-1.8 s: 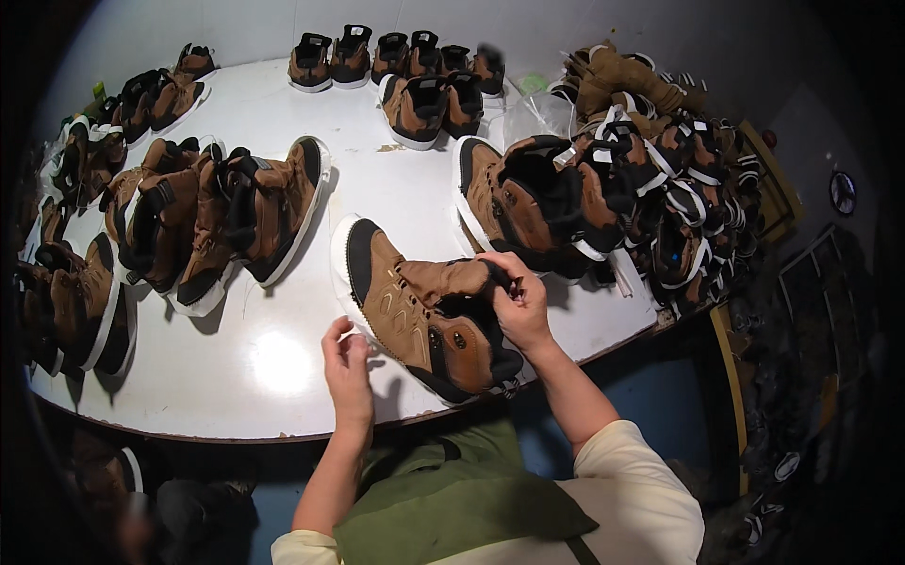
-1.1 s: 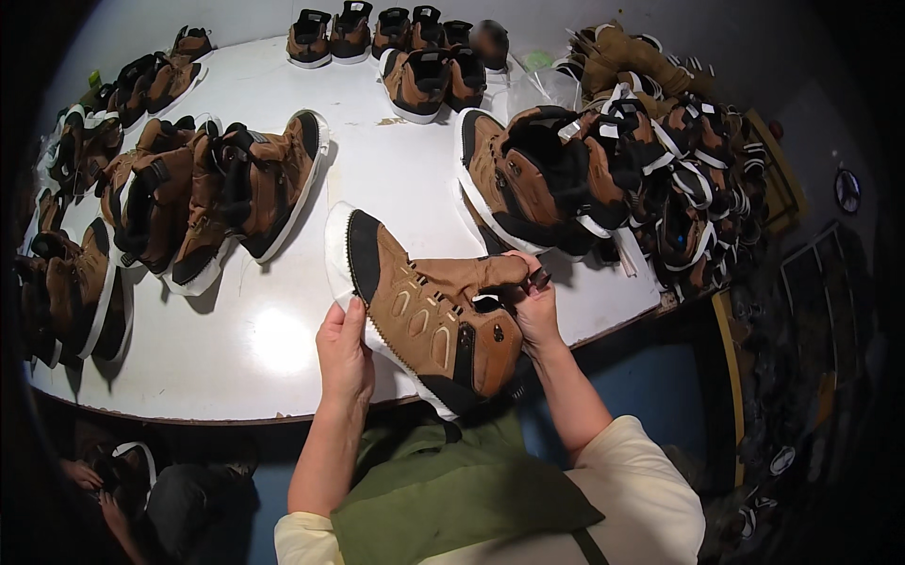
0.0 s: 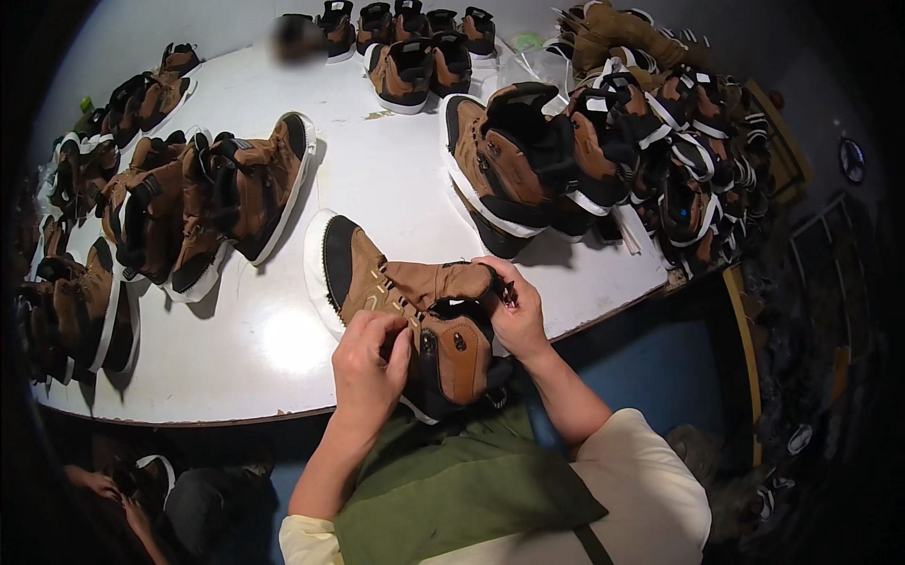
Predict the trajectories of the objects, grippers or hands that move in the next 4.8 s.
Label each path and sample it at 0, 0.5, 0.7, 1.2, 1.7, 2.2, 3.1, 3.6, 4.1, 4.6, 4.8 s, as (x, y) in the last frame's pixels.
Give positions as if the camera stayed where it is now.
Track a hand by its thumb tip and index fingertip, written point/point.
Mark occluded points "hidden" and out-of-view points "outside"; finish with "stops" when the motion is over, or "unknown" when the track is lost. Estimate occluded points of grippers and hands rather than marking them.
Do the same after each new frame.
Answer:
small metal thread snips: (508, 294) (503, 300) (504, 299) (537, 305) (428, 321) (421, 323) (417, 317) (416, 317) (413, 339) (413, 325) (413, 324)
right hand: (474, 288)/(473, 262) (469, 292)/(467, 263) (469, 290)/(467, 262) (485, 320)/(501, 261) (435, 337)/(431, 297) (447, 335)/(447, 325) (443, 333)/(438, 312) (442, 333)/(437, 313) (436, 348)/(429, 318) (436, 339)/(428, 312) (434, 339)/(428, 312)

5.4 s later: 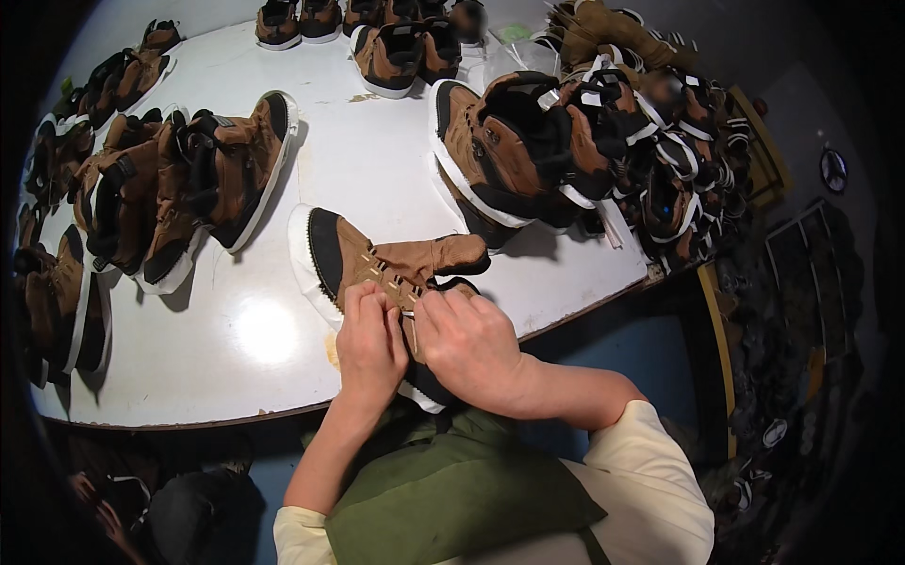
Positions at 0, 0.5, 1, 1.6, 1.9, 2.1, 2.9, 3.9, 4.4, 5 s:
brown high-top shoe with black toe and white edge: (396, 294) (401, 306) (419, 288) (394, 302) (385, 305) (383, 305) (380, 308) (381, 311) (383, 301) (373, 299)
small metal thread snips: (410, 314) (498, 304) (509, 279) (483, 304) (476, 319) (477, 322) (475, 326) (473, 317) (472, 279) (459, 271)
left hand: (391, 311)/(386, 301) (374, 318)/(376, 320) (397, 381)/(391, 378) (373, 316)/(368, 307) (371, 323)/(365, 317) (369, 322)/(363, 319) (366, 329)/(361, 322) (354, 333)/(347, 333) (375, 373)/(373, 359) (344, 354)/(344, 338)
right hand: (430, 334)/(434, 326) (453, 322)/(473, 287) (485, 278)/(492, 270) (444, 333)/(449, 298) (436, 344)/(442, 310) (434, 347)/(440, 313) (433, 354)/(440, 320) (438, 349)/(442, 311) (443, 301)/(438, 282) (430, 289)/(424, 277)

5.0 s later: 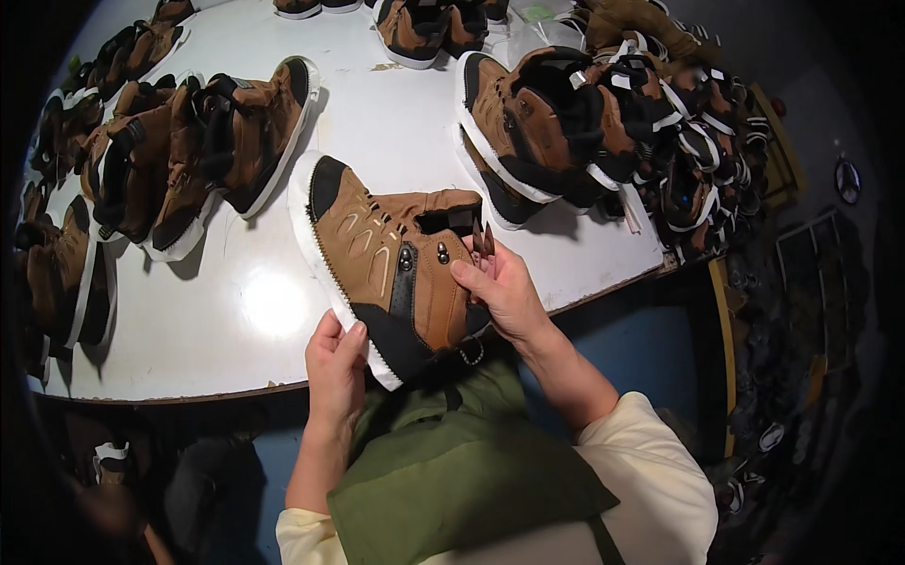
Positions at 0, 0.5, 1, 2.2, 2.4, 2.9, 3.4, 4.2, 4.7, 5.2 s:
brown high-top shoe with black toe and white edge: (393, 268) (370, 266) (361, 266) (338, 281) stops
small metal thread snips: (484, 243) (461, 286) (517, 233) (412, 293) (412, 288) (415, 281) (412, 266) (359, 279) stops
left hand: (360, 325)/(360, 309) (351, 317)/(337, 286) (371, 341)/(338, 275) (363, 307)/(348, 289) (361, 302)/(345, 284) (355, 287)/(344, 274) (347, 280)/(339, 278) stops
right hand: (453, 259)/(446, 247) (429, 308)/(430, 278) (495, 231)/(464, 252) (384, 307)/(387, 289) (382, 304)/(403, 288) (378, 298)/(393, 280) (396, 285)/(405, 231) (403, 299)/(384, 264) (391, 299)/(384, 280) (396, 303)/(390, 286)

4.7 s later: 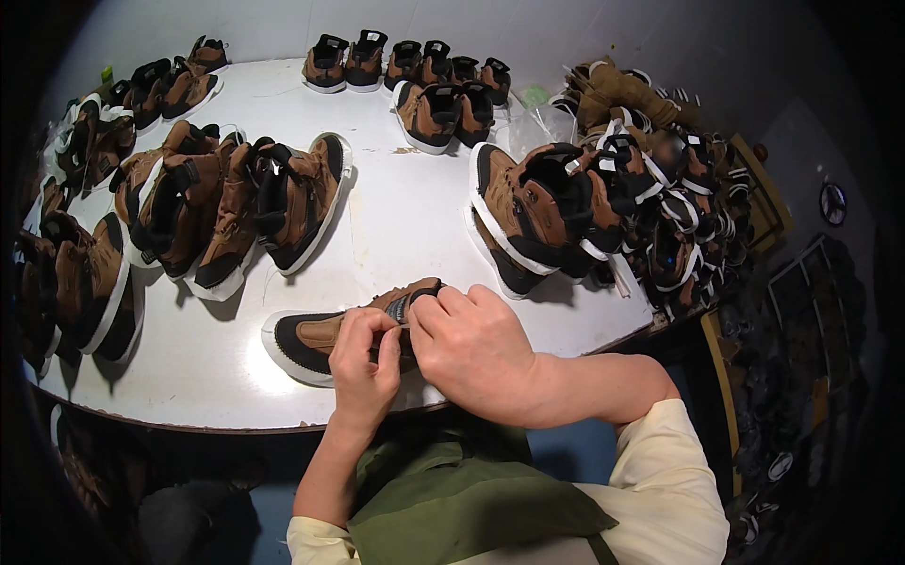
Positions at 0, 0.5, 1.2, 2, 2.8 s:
small metal thread snips: (406, 328) (408, 328) hidden hidden (510, 267)
left hand: (392, 331)/(387, 328) (396, 331)/(391, 329) (394, 330)/(392, 327) (430, 430)/(420, 438) (329, 355)/(333, 333)
right hand: (434, 344)/(430, 328) (437, 348)/(433, 334) (439, 343)/(433, 330) (483, 288)/(493, 284) (475, 276)/(465, 287)

